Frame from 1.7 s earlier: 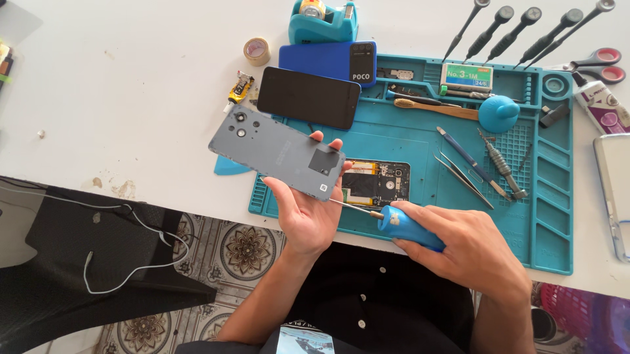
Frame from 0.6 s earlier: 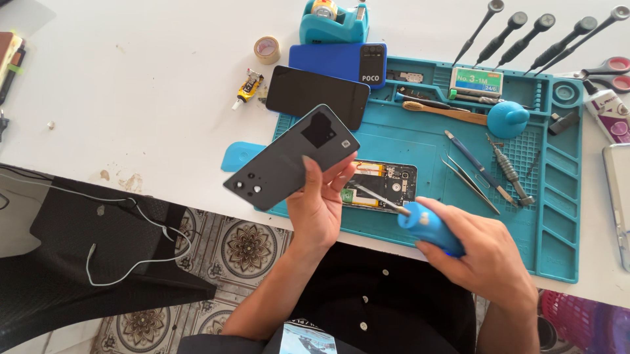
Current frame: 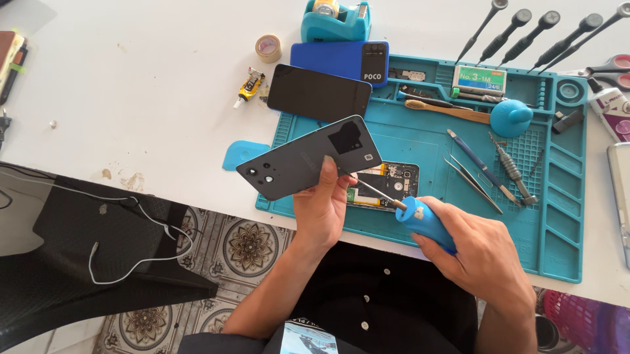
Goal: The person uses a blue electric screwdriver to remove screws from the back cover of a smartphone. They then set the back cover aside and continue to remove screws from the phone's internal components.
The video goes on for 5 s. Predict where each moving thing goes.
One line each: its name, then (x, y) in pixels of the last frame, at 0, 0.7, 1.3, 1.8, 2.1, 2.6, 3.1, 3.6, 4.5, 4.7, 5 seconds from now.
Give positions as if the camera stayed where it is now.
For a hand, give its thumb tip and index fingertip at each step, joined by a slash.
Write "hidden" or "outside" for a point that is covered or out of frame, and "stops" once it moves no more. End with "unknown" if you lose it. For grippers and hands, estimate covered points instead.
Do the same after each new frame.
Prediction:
dark gray phone back cover: (309, 157) (306, 153) (303, 151) (303, 149) (303, 148) (303, 147) (304, 148) (305, 148) (304, 150) (310, 151) (296, 166)
blue electric screwdriver: (425, 222) (424, 219) (428, 219) (430, 217) (428, 216) (427, 216) (427, 217) (427, 218) (450, 208) (441, 215) (433, 213)
left hand: (328, 162)/(333, 156) (307, 157)/(326, 146) (300, 156)/(321, 152) (300, 153)/(327, 157) (299, 153)/(327, 159) (297, 153)/(324, 157) (299, 154)/(327, 157) (300, 153)/(328, 156) (298, 153)/(320, 153) (321, 157)/(322, 147) (329, 160)/(329, 144)
right hand: (416, 238)/(424, 199) (414, 232)/(426, 196) (417, 231)/(428, 196) (418, 227)/(428, 193) (418, 228)/(428, 192) (417, 227)/(427, 192) (416, 229)/(426, 193) (416, 229)/(426, 193) (438, 217)/(449, 184) (430, 228)/(438, 192) (420, 225)/(430, 190)

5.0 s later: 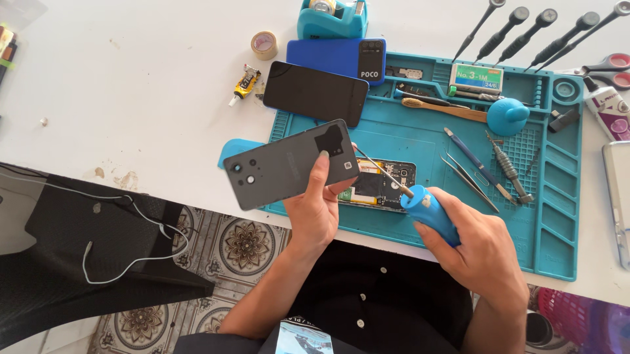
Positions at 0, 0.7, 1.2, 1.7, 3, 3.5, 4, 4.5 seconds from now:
dark gray phone back cover: (291, 164) (295, 170) (293, 159) (302, 160) (345, 161) (376, 184) (384, 192) (384, 193)
blue electric screwdriver: (429, 212) (434, 206) (422, 218) (424, 216) (456, 211) (498, 227) (495, 241) (497, 233)
left hand: (325, 159)/(324, 142) (338, 169)/(317, 149) (337, 167)/(331, 156) (351, 170)/(347, 163) (363, 181)/(369, 175) (383, 200)/(381, 163) (383, 199)/(389, 160) (381, 201)/(386, 158)
right hand: (416, 224)/(426, 189) (422, 215)/(435, 184) (411, 227)/(420, 193) (412, 227)/(422, 191) (442, 220)/(452, 190) (490, 246)/(490, 203) (487, 260)/(485, 222) (483, 248)/(482, 214)

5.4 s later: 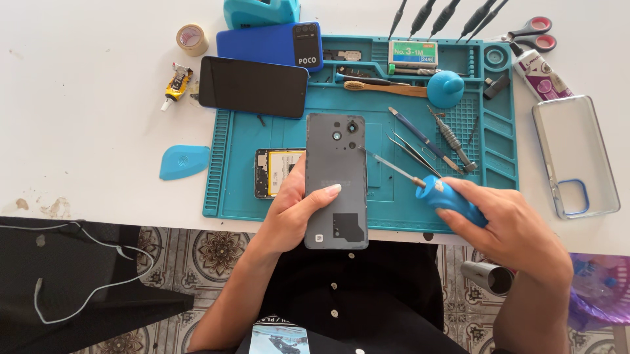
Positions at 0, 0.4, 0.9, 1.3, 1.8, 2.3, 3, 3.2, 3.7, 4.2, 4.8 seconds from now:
dark gray phone back cover: (337, 181) (336, 184) (336, 185) (336, 184) (335, 182) (334, 185) (337, 183) (336, 184) (339, 185) (307, 157) (309, 159)
blue electric screwdriver: (449, 200) (448, 196) (447, 198) (449, 195) (448, 196) (447, 193) (444, 202) (444, 203) (444, 204) (442, 213) (442, 212)
left hand: (333, 190)/(337, 149) (333, 192)/(341, 154) (331, 194)/(340, 157) (333, 193)/(341, 155) (330, 190)/(338, 152) (327, 192)/(338, 160) (333, 191)/(341, 156) (333, 191)/(344, 161) (332, 191)/(343, 162) (308, 171)/(302, 141) (310, 174)/(307, 145)
right hand: (443, 214)/(439, 183) (440, 210)/(441, 179) (439, 211)/(440, 180) (440, 210)/(439, 180) (440, 209)/(438, 181) (441, 206)/(440, 180) (438, 216)/(435, 187) (433, 217)/(431, 185) (434, 219)/(431, 191) (434, 231)/(425, 195) (432, 229)/(429, 190)

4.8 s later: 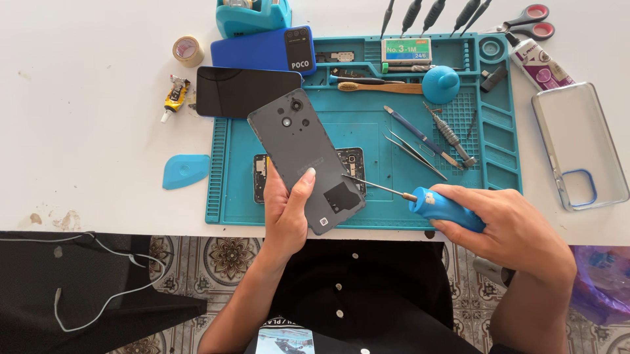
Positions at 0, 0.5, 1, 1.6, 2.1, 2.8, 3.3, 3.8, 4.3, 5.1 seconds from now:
dark gray phone back cover: (306, 161) (306, 163) (308, 164) (315, 173) (326, 178) (330, 186) (332, 195) (333, 196) (343, 197) (326, 201)
blue electric screwdriver: (444, 208) (444, 209) (445, 209) (447, 202) (446, 208) (447, 205) (453, 199) (455, 193) (463, 189) (450, 199)
left hand: (308, 176)/(303, 148) (306, 176)/(304, 149) (307, 175)/(304, 150) (311, 183)/(316, 154) (322, 190)/(328, 160) (322, 198)/(333, 168) (321, 204)/(337, 171) (325, 208)/(335, 161) (329, 198)/(348, 188) (313, 167)/(349, 154)
right hand: (435, 227)/(430, 187) (436, 227)/(431, 188) (436, 227)/(432, 190) (440, 218)/(435, 186) (437, 228)/(428, 193) (441, 224)/(434, 190) (447, 214)/(442, 182) (449, 208)/(448, 176) (459, 203)/(458, 173) (445, 216)/(443, 182)

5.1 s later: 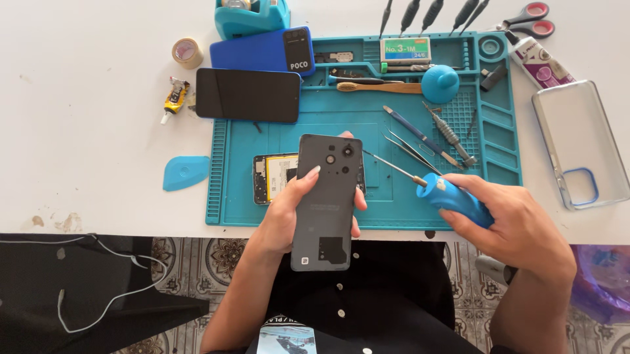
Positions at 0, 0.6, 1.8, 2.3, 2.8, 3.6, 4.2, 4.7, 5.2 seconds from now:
dark gray phone back cover: (326, 202) (325, 206) (328, 207) (330, 206) (330, 206) (331, 206) (328, 201) (339, 204) (347, 205)
blue electric screwdriver: (451, 199) (448, 202) (452, 199) (451, 199) (452, 200) (460, 195) (442, 203) (420, 207) (420, 211)
left hand: (313, 168)/(349, 154) (316, 179)/(357, 182) (318, 181)/(359, 189) (324, 184)/(361, 190) (324, 187)/(361, 185) (302, 166)/(361, 177) (310, 178)/(349, 153) (327, 185)/(349, 135) (337, 180)/(353, 137)
right hand: (446, 215)/(443, 182) (442, 217)/(441, 181) (446, 215)/(443, 179) (444, 215)/(441, 180) (446, 216)/(441, 182) (454, 210)/(456, 176) (431, 219)/(435, 179) (415, 223)/(410, 186) (412, 225)/(409, 189)

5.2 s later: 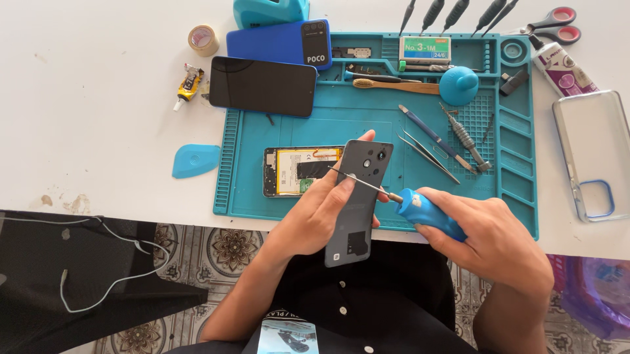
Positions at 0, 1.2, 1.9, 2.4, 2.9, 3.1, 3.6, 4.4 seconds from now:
dark gray phone back cover: (357, 203) (358, 202) (359, 202) (351, 199) (351, 197) (353, 198) (352, 198) (338, 190)
left hand: (349, 177)/(367, 135) (351, 176)/(366, 133) (352, 176)/(368, 135) (343, 182)/(355, 129) (342, 190)/(346, 126) (343, 189)/(347, 126) (343, 190)/(347, 127) (291, 161)/(350, 140)

